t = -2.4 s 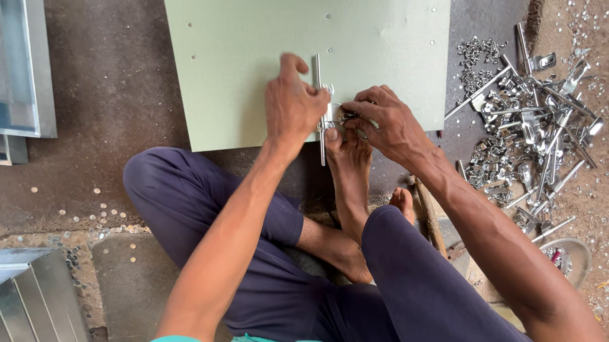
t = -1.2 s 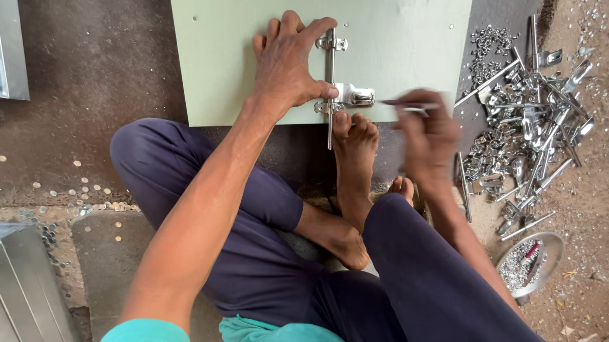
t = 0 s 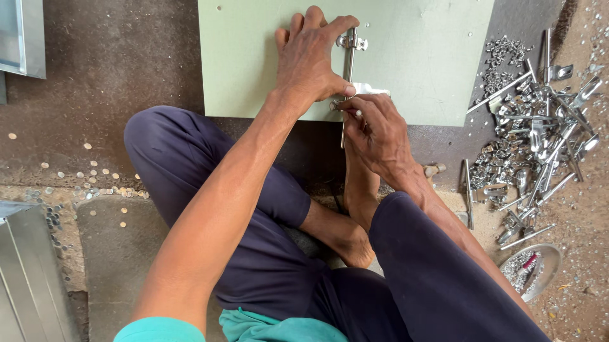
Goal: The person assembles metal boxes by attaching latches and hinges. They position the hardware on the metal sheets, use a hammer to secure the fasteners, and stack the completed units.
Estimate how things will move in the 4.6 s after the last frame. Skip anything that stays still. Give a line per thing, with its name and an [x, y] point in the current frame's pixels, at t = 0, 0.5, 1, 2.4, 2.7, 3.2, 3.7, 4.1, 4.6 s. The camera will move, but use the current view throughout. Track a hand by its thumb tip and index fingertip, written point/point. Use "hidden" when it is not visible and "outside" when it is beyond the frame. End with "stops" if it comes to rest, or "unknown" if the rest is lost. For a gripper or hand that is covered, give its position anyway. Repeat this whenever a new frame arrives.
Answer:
steel latch rod assembly: [347, 85] [350, 86] [348, 87] [347, 86] [350, 86] [350, 86] [352, 87] [367, 77] [331, 123]
small steel latch catch: [375, 97] [375, 97] [375, 97] [375, 97] [379, 99] [379, 98] [393, 100] [393, 100] [440, 134]
short red pencil: [352, 111] [382, 37] [374, 36] [407, 105] [396, 111] [405, 103] [441, 116] [426, 146] [415, 138]
left hand: [349, 97]/[355, 24] [349, 95]/[357, 22] [347, 93]/[356, 25] [342, 92]/[336, 75] [375, 113]/[376, 92] [370, 110]/[373, 95] [369, 105]/[368, 65] [344, 106]/[368, 67] [337, 163]/[342, 135]
right hand: [348, 121]/[347, 105] [383, 38]/[385, 33] [373, 40]/[371, 31] [405, 102]/[406, 98] [392, 116]/[397, 106] [403, 105]/[405, 97] [430, 127]/[436, 108] [428, 125]/[446, 112] [435, 139]/[446, 133]

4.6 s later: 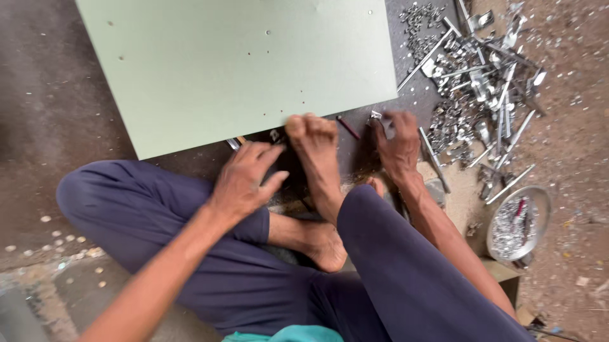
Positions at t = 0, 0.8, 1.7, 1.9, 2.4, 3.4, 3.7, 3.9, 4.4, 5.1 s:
green sheet-metal box lid: [247, 57] [272, 58] [286, 67] stops
steel latch rod assembly: [262, 141] [254, 166] stops
round-headed steel punch: hidden hidden [286, 102] [287, 101] [287, 97] [304, 91] [314, 79] [335, 82] [338, 76] [343, 89]
wooden-handled ball-peen hammer: [390, 170] [390, 170] [396, 161] [374, 156] [375, 132] [383, 143] [398, 142] [413, 134] [430, 126] [478, 155]
left hand: [279, 175]/[275, 148] [227, 129]/[237, 121] [292, 108]/[290, 103] [288, 109]/[288, 93] [285, 105]/[283, 86] [307, 99]/[307, 93] [317, 87]/[325, 84] [334, 86]/[338, 65] [338, 88]/[337, 63] [341, 99]/[347, 88]
right hand: [376, 123]/[384, 115] [399, 88]/[398, 97] [410, 213]/[408, 197] [400, 203]/[395, 187] [403, 181]/[395, 166] [404, 183]/[403, 162] [412, 183]/[406, 166] [428, 188]/[425, 167] [432, 176]/[424, 163] [464, 203]/[452, 186]

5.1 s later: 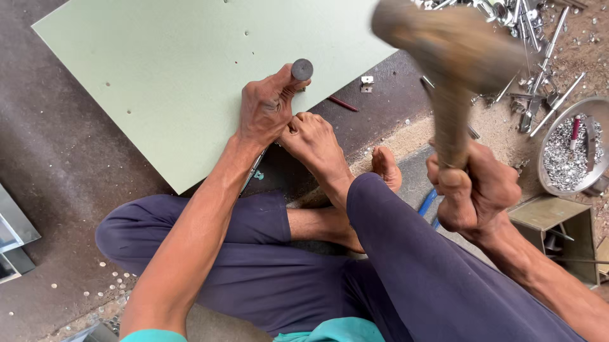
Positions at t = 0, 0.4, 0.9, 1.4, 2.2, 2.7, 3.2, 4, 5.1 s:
green sheet-metal box lid: [219, 62] [219, 62] [219, 69] [228, 71] [228, 71] [228, 71] [228, 71] [257, 41] [219, 51]
round-headed steel punch: [302, 72] [308, 67] [119, 152] [169, 60] [221, 56] [237, 49] [244, 45] hidden hidden
wooden-handled ball-peen hammer: [451, 105] [373, 110] [396, 6] [262, 100] [277, 68] [349, 21] [363, 46] [414, 168] [414, 168]
left hand: [303, 83]/[304, 70] [300, 76]/[302, 68] [123, 154]/[114, 144] [187, 67]/[189, 64] [226, 63]/[225, 58] [240, 57]/[242, 51] [248, 61]/[247, 58] [251, 166]/[251, 142] [223, 204]/[214, 174]
right hand: [447, 164]/[435, 146] [411, 155]/[406, 150] [374, 67]/[394, 65] [309, 134]/[309, 109] [328, 119]/[327, 112] [374, 97]/[362, 78] [364, 115]/[362, 106] [382, 96]/[372, 78] outside

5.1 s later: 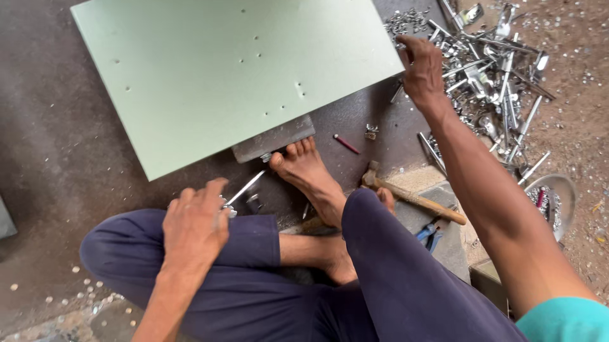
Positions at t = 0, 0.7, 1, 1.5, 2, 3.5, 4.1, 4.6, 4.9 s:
green sheet-metal box lid: [238, 66] [238, 66] [238, 66] [238, 66] [238, 66] outside [247, 83] [187, 42] [171, 28]
small steel rod bracket: [228, 210] [288, 135] [274, 133] [276, 139] [279, 147] hidden hidden hidden hidden
grey metal anvil block: [274, 139] [274, 139] [274, 139] [274, 139] [274, 139] [274, 139] [278, 135] [281, 132] [262, 124]
left hand: [219, 218]/[215, 186] [288, 148]/[289, 138] [277, 155]/[275, 137] [276, 160]/[275, 145] [273, 162]/[273, 151] [326, 291]/[315, 218] [224, 156]/[231, 149] [212, 108]/[225, 106] [170, 75]/[199, 77]
right hand: [399, 49]/[399, 43] [340, 142]/[339, 138] [289, 143]/[288, 140] [291, 150]/[289, 147] [285, 143]/[282, 140] [327, 80]/[353, 64] [330, 127]/[309, 144] [258, 156]/[270, 108] [262, 161]/[261, 92]

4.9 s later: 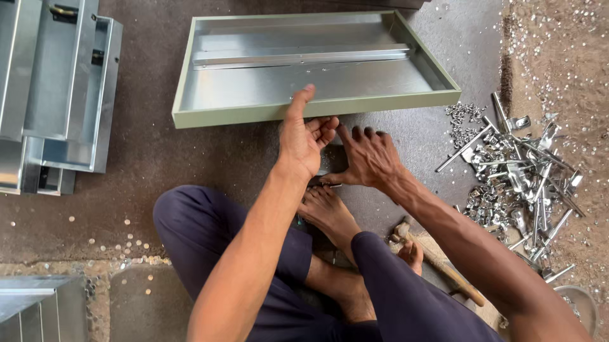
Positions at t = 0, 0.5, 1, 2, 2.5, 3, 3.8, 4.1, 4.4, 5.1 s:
green sheet-metal box lid: [309, 68] [303, 100] [301, 105] [309, 117] [305, 112] [318, 107] [355, 106] [350, 105] [350, 106] [362, 99]
small steel latch catch: [415, 197] [415, 197] [415, 197] [415, 197] [415, 197] [415, 197] [415, 197] [415, 197] [415, 197] [426, 207]
wooden-handled ball-peen hammer: [442, 266] [442, 266] [442, 266] [388, 178] [382, 180] [420, 111] [425, 179] [535, 238] [551, 236] [460, 218]
grey metal anvil block: [335, 157] [345, 165] stops
left hand: [309, 96]/[319, 105] [311, 144]/[314, 145] [320, 170]/[316, 166] [319, 170]/[304, 154] [316, 170]/[299, 150] [306, 150]/[309, 153] [337, 163]/[325, 151] [333, 167]/[319, 153] [330, 166]/[311, 148] [427, 205]/[424, 208]
right hand: [328, 184]/[346, 132] [387, 138]/[379, 140] [417, 211]/[421, 205] [391, 220]/[391, 214] [391, 219]/[390, 215] [390, 162]/[415, 155] [409, 219]/[408, 220] [434, 237]/[426, 237] [448, 236]/[438, 233] [462, 247]/[470, 251]

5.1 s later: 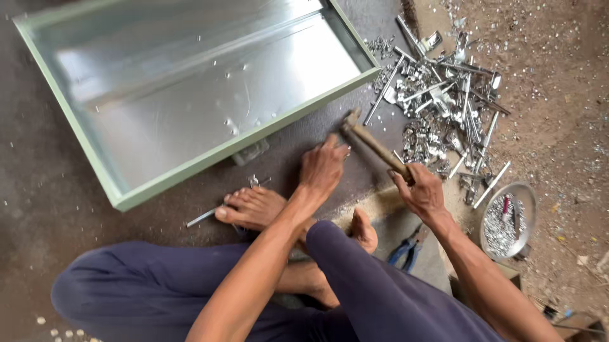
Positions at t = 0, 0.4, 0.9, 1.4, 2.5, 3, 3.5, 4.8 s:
green sheet-metal box lid: [195, 81] [195, 81] [195, 81] [195, 81] [195, 81] [190, 51] hidden [181, 83]
small steel latch catch: [344, 150] [272, 133] [297, 138] [293, 132] [296, 148] [285, 144] [158, 23] hidden
wooden-handled ball-peen hammer: [378, 149] [363, 148] stops
left hand: [346, 147]/[345, 150] [280, 127]/[279, 118] [298, 145]/[292, 134] [294, 140]/[293, 134] [287, 150]/[288, 145] [229, 121]/[219, 89] unknown
right hand: [395, 170]/[405, 171] [371, 110]/[372, 104] [366, 76]/[366, 75] [337, 113]/[332, 110] [303, 143]/[300, 140] [296, 140]/[290, 127] [181, 31]/[178, 16] [230, 124]/[238, 126]

